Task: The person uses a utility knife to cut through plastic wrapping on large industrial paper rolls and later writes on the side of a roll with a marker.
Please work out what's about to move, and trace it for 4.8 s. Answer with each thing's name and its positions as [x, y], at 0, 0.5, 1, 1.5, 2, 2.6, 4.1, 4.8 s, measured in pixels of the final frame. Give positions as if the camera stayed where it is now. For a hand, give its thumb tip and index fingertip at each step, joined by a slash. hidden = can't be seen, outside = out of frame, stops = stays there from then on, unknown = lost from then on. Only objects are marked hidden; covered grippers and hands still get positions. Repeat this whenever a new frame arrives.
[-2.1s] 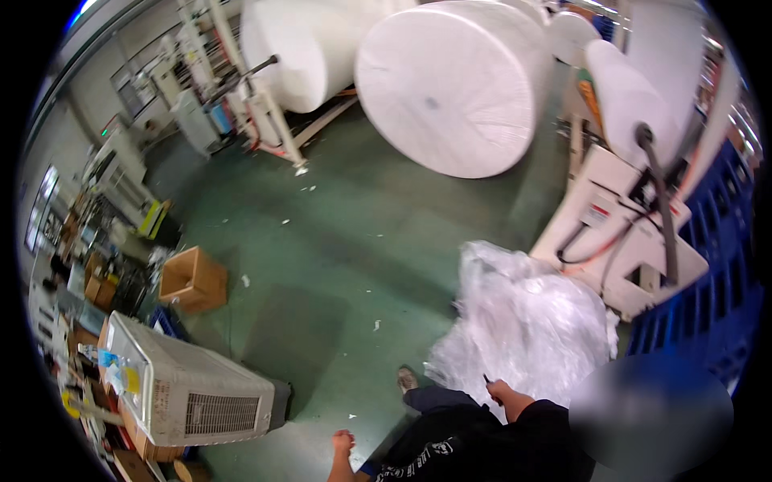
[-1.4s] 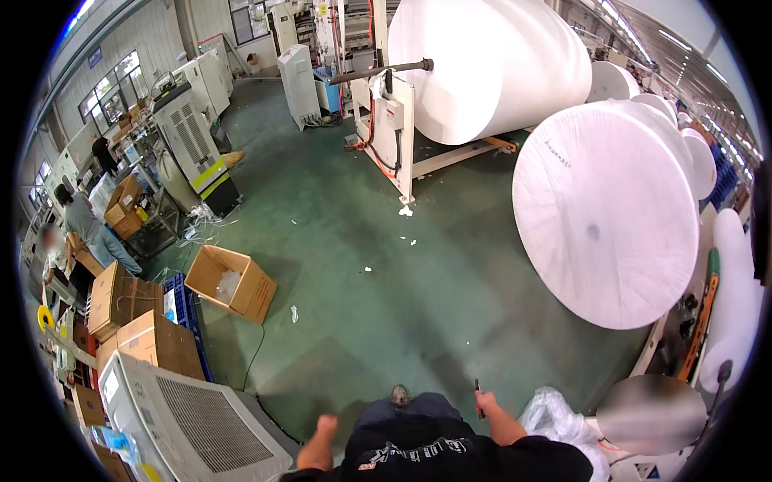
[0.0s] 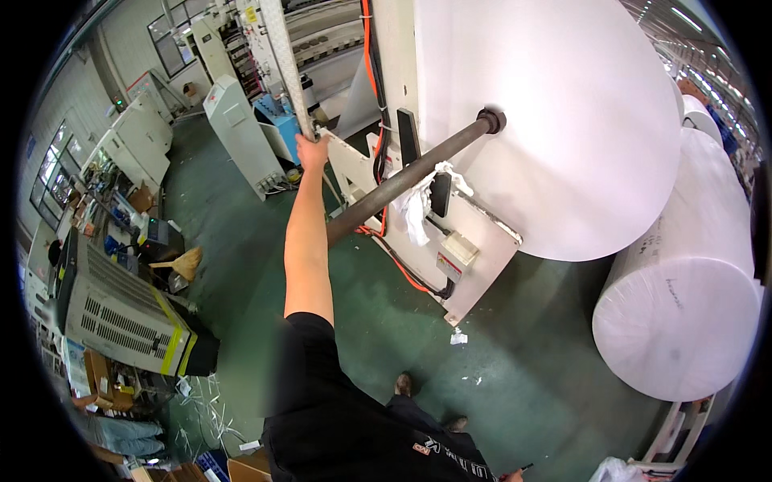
utility knife: [519, 471] [522, 425] [551, 369] [605, 417] [703, 378] [736, 326] [706, 356] [731, 323]
long pale strip with green tip: [287, 66] [155, 207] [265, 189] [593, 267] stops
left hand: [326, 136]/[305, 135] [222, 232]/[231, 238] [350, 256]/[321, 243] [442, 427]/[436, 430] [598, 337]/[595, 340] [519, 441]/[516, 442] [715, 334]/[713, 338] [563, 394]/[562, 397]
right hand: [513, 459]/[508, 464] [514, 419]/[513, 420] [544, 370]/[542, 373] [614, 410]/[604, 412] [710, 371]/[702, 372] [741, 321]/[735, 320] [711, 343]/[704, 353] [738, 316]/[731, 316]

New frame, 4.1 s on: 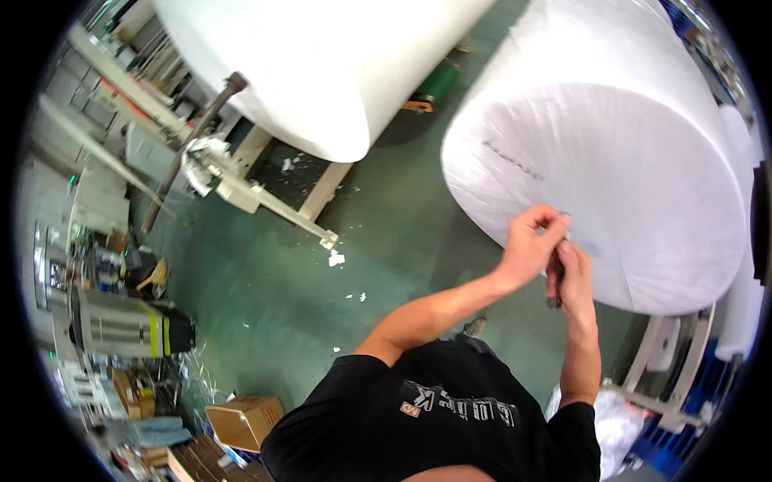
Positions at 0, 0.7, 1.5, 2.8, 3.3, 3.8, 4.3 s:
utility knife: [556, 265] [659, 205] [637, 133] [526, 302] [647, 124] [702, 222] [718, 276]
left hand: [562, 220]/[560, 227] [399, 302]/[399, 306] [359, 370]/[361, 373] [395, 375]/[399, 380] [443, 376]/[432, 372] [451, 386]/[441, 379] [461, 390]/[446, 382]
right hand: [564, 240]/[550, 258] [675, 193]/[658, 192] [643, 117]/[636, 120] [523, 300]/[528, 300] [646, 131]/[656, 126] [666, 120]/[675, 113] [714, 281]/[717, 281]

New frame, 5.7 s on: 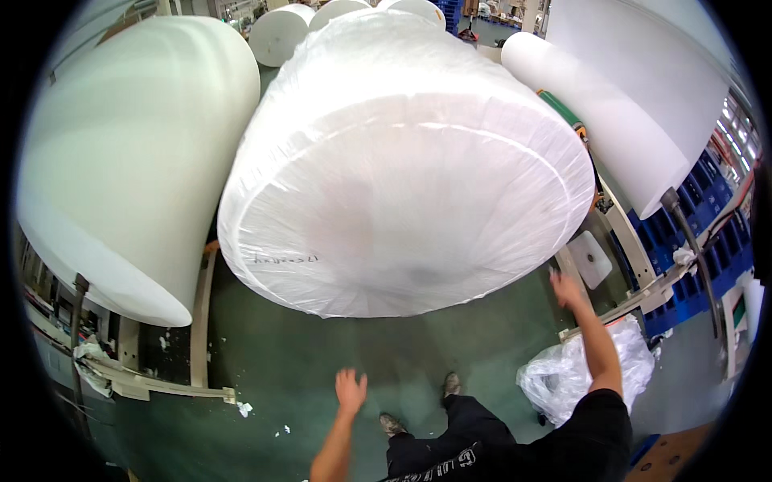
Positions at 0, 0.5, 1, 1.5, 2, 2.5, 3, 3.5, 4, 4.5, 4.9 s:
utility knife: [556, 278] [352, 140] [569, 197] outside [524, 438] [413, 450] [275, 413] [222, 257] [189, 207] [203, 247] [215, 260]
round plastic end cover: [404, 223] [398, 236] [429, 251] [396, 374] [399, 402] [364, 398] stops
left hand: [366, 378]/[354, 369] [324, 179]/[292, 156] [377, 296]/[367, 307] [371, 471]/[365, 474] [415, 469]/[410, 466] [308, 468]/[314, 470] [258, 397]/[269, 395] [255, 281]/[274, 286] [249, 277]/[254, 280] stops
right hand: [551, 274]/[557, 281] [357, 149]/[369, 139] [570, 203]/[578, 206] outside [516, 434]/[515, 437] [412, 456]/[407, 442] [287, 428]/[273, 410] [215, 273]/[228, 254] [186, 222]/[192, 217] [203, 255]/[207, 252] [216, 268]/[219, 266]

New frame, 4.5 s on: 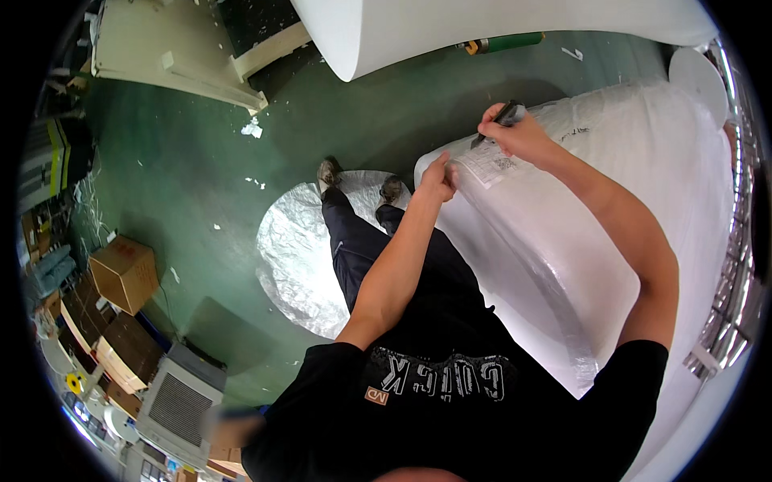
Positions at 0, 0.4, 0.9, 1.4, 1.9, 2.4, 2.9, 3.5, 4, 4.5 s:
utility knife: [497, 122] [470, 122] [464, 127] [460, 127] [458, 126] [464, 124] [461, 126] [461, 119] [465, 127] [464, 120]
right hand: [482, 126]/[489, 129] [458, 129]/[462, 129] [456, 135]/[459, 134] [455, 134]/[461, 135] [453, 135]/[458, 136] [461, 134]/[462, 135] [456, 140]/[460, 140] [456, 131]/[460, 133] stops

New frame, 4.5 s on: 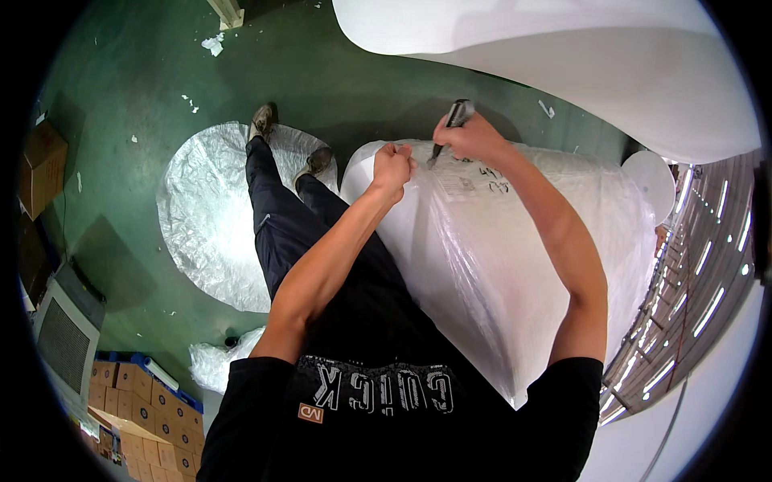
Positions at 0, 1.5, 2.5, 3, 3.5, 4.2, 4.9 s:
utility knife: [450, 127] [440, 143] [455, 136] [446, 134] stops
left hand: [407, 143]/[406, 152] [417, 155]/[422, 157] [414, 152]/[413, 165] [413, 148]/[411, 163] [411, 148]/[410, 161] stops
right hand: [442, 135]/[443, 138] [442, 163]/[449, 161] [442, 126]/[445, 135] [433, 128]/[438, 136] [428, 122]/[435, 135] [428, 131]/[434, 137] [433, 129]/[441, 132]

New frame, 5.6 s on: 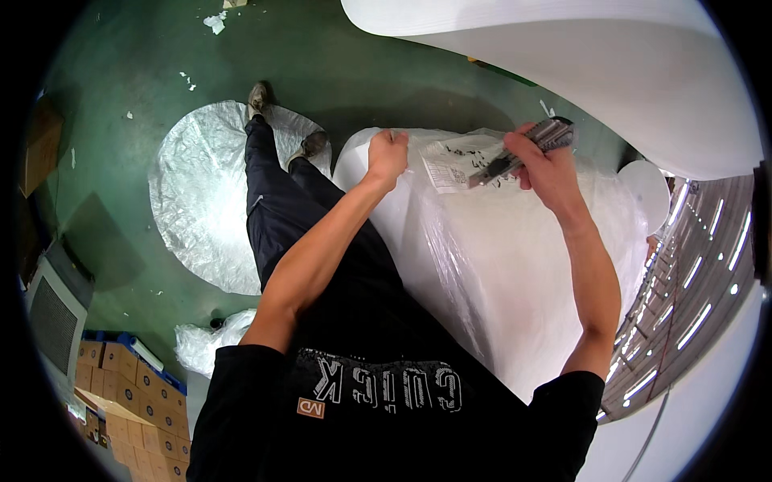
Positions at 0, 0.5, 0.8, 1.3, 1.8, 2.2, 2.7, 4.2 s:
utility knife: [521, 153] [443, 190] [466, 234] [501, 236] [521, 188] [484, 192] [495, 175] [517, 192]
left hand: [406, 132]/[403, 145] [421, 157]/[412, 163] [410, 168]/[404, 171] [448, 197]/[462, 182] [457, 177]/[459, 169] [462, 192]/[469, 178] [465, 176]/[468, 168] [461, 180]/[460, 180]
right hand: [505, 139]/[508, 149] [444, 204]/[458, 200] [463, 233]/[464, 229] [513, 240]/[512, 232] [510, 196]/[522, 195] [484, 204]/[492, 206] [482, 189]/[501, 200] [498, 212]/[499, 207]

